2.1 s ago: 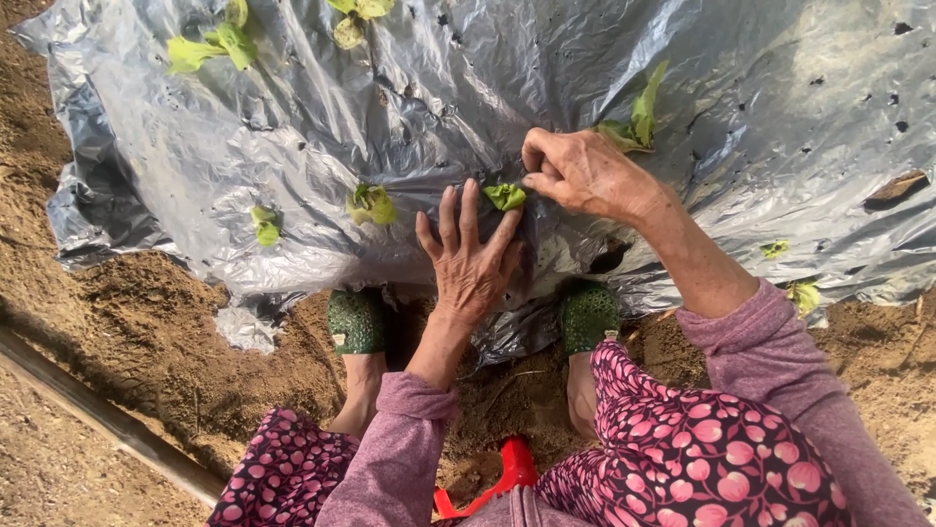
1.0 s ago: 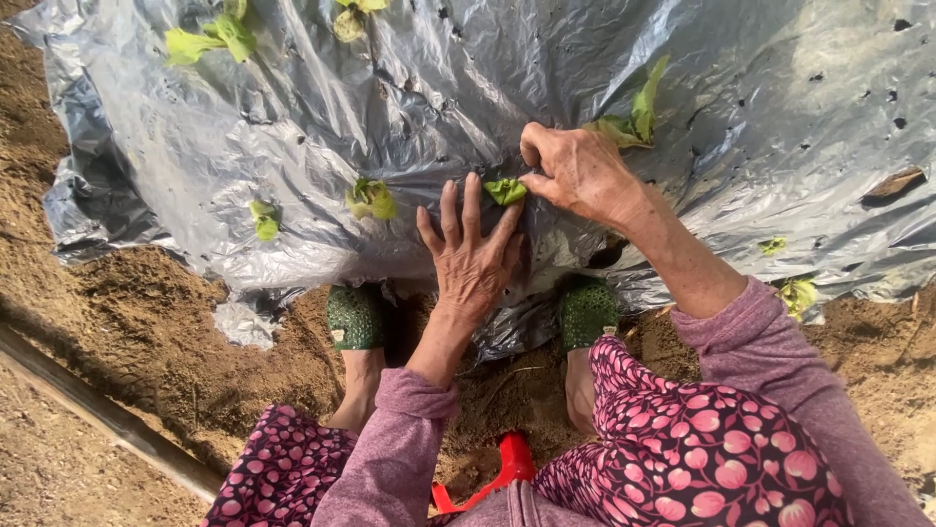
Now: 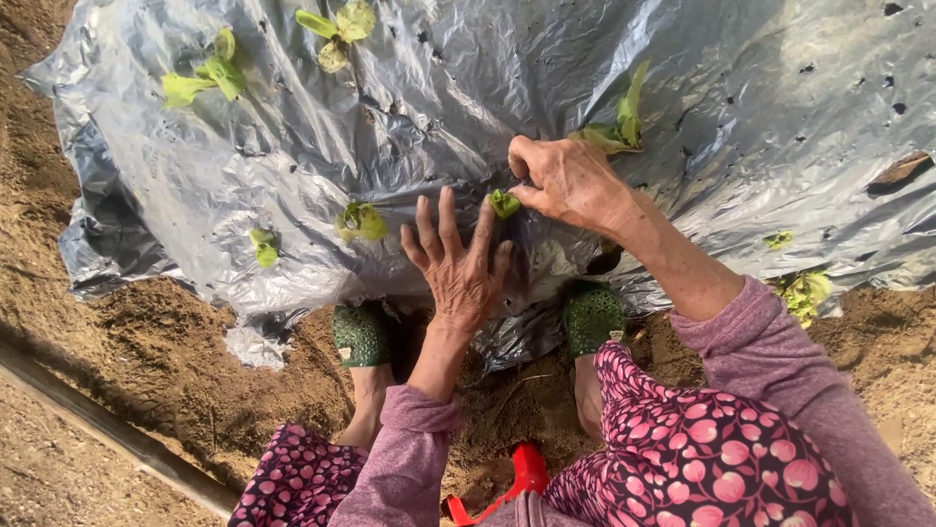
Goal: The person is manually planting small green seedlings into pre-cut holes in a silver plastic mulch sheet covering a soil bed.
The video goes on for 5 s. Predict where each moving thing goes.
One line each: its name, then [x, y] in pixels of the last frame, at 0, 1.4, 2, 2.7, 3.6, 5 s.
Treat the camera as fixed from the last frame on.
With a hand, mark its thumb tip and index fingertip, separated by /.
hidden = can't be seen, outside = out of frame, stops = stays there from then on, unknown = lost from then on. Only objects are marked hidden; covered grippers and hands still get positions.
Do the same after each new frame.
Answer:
left hand: [508, 240]/[490, 199] [500, 234]/[486, 200] [509, 235]/[499, 201] [501, 230]/[493, 190] [500, 225]/[484, 181] [496, 238]/[493, 209]
right hand: [517, 194]/[522, 172] [500, 200]/[521, 172] [487, 199]/[520, 173] [498, 197]/[520, 172] [501, 183]/[521, 172] [516, 193]/[525, 170]

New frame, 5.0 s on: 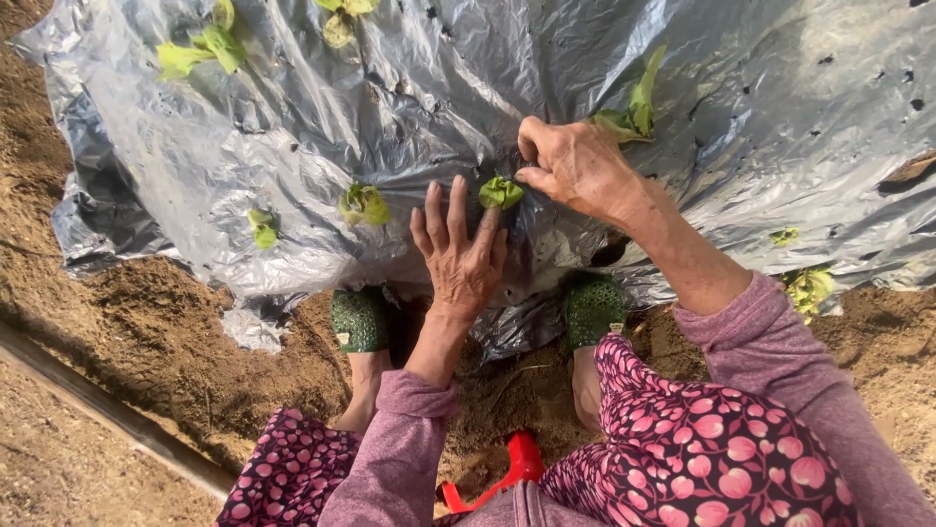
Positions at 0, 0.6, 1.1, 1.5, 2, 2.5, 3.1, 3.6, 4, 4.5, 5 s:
left hand: [501, 227]/[499, 198] [502, 228]/[497, 196] [505, 224]/[493, 189] [509, 222]/[487, 183] [512, 224]/[485, 184] [501, 235]/[475, 198] [496, 231]/[478, 192] [493, 227]/[481, 186] [484, 210]/[480, 172] [475, 186]/[491, 142] [473, 185]/[480, 145]
right hand: [521, 181]/[532, 158] [525, 180]/[533, 160] [530, 199]/[546, 178] [534, 204]/[547, 185] [534, 209]/[552, 199] [532, 206]/[553, 198] [512, 240]/[505, 238] [538, 209]/[526, 220] [526, 163]/[513, 167] [525, 159]/[513, 167] [514, 155]/[496, 160]

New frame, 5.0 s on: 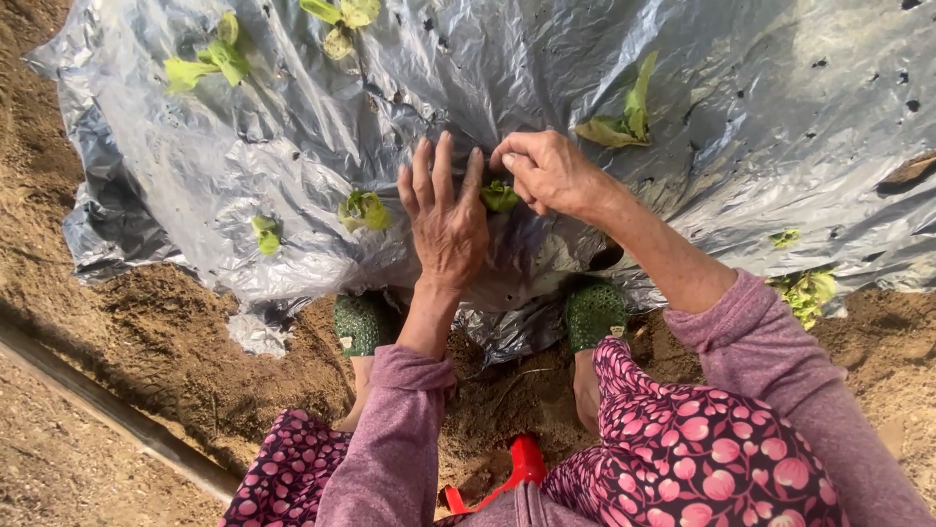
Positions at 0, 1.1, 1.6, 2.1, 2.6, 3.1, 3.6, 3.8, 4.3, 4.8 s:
left hand: [470, 189]/[477, 150] [489, 215]/[460, 180] [496, 215]/[460, 178] [484, 262]/[490, 235] [274, 523]/[350, 471] [443, 297]/[442, 294] [475, 222]/[475, 211] [472, 217]/[469, 214] [476, 209]/[463, 211] [497, 239]/[498, 208]
right hand: [510, 159]/[493, 165] [511, 157]/[493, 166] [554, 170]/[533, 168] [691, 291]/[677, 284] [870, 494]/[855, 488] [786, 349]/[758, 335] [518, 193]/[522, 188] [519, 197]/[514, 186] [500, 206]/[499, 175] [501, 194]/[501, 171]

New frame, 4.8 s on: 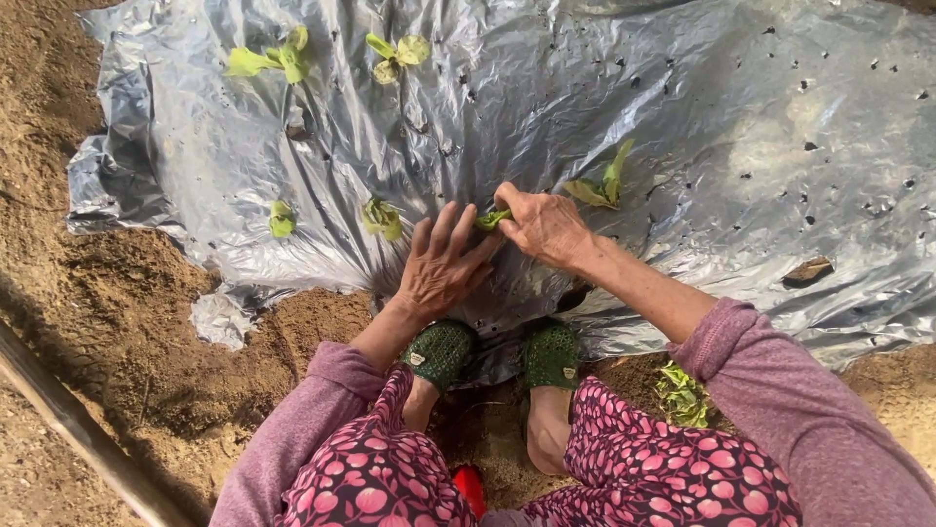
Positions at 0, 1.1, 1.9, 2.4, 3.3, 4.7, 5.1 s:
left hand: [490, 260]/[499, 231] [479, 261]/[476, 225] [483, 250]/[485, 217] [484, 250]/[484, 212] [484, 267]/[484, 224] [486, 269]/[492, 233] [486, 270]/[491, 232]
right hand: [501, 222]/[503, 203] [495, 232]/[485, 207] [495, 226]/[487, 206] [493, 221]/[488, 207] [495, 224]/[490, 208] [488, 200]/[514, 183] [494, 205]/[516, 178]

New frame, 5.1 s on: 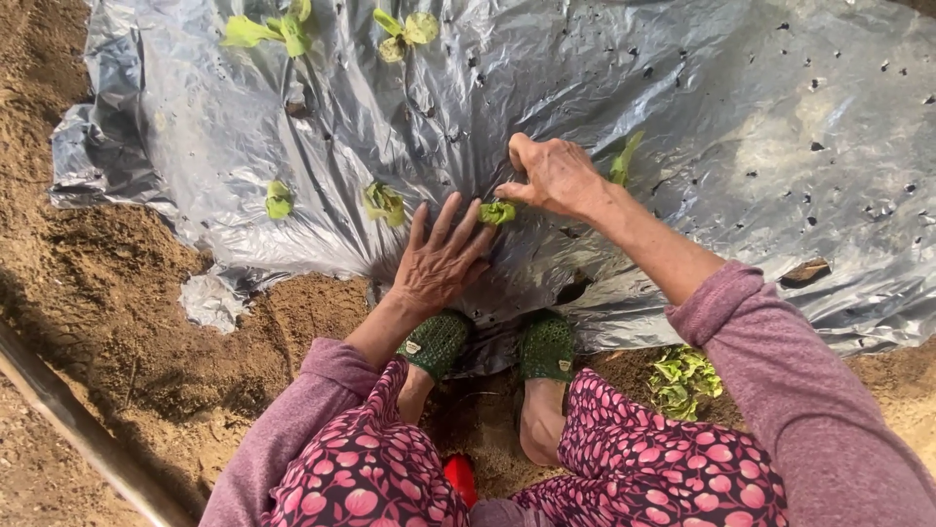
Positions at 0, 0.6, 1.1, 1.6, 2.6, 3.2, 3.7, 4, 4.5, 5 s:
right hand: [499, 194]/[523, 167] [526, 201]/[544, 183] [520, 211]/[539, 188] [515, 210]/[538, 183] [515, 199]/[537, 185] [496, 192]/[533, 182] [509, 183]/[537, 182] [523, 197]/[545, 192] [517, 204]/[544, 197] [515, 214]/[544, 201]

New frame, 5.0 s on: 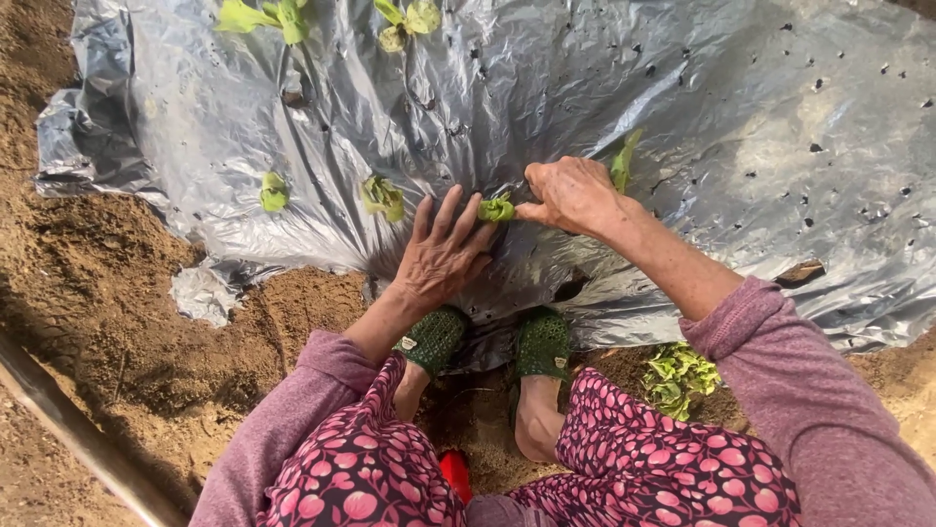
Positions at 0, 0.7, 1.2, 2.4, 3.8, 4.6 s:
left hand: [488, 254]/[494, 219] [487, 252]/[486, 216] [487, 254]/[482, 202] [492, 252]/[493, 187] [492, 249]/[491, 215] [490, 251]/[490, 221]
right hand: [516, 210]/[545, 198] [510, 206]/[541, 192] [509, 183]/[539, 197] [525, 197]/[548, 199] [513, 203]/[540, 195] [516, 202]/[543, 198]

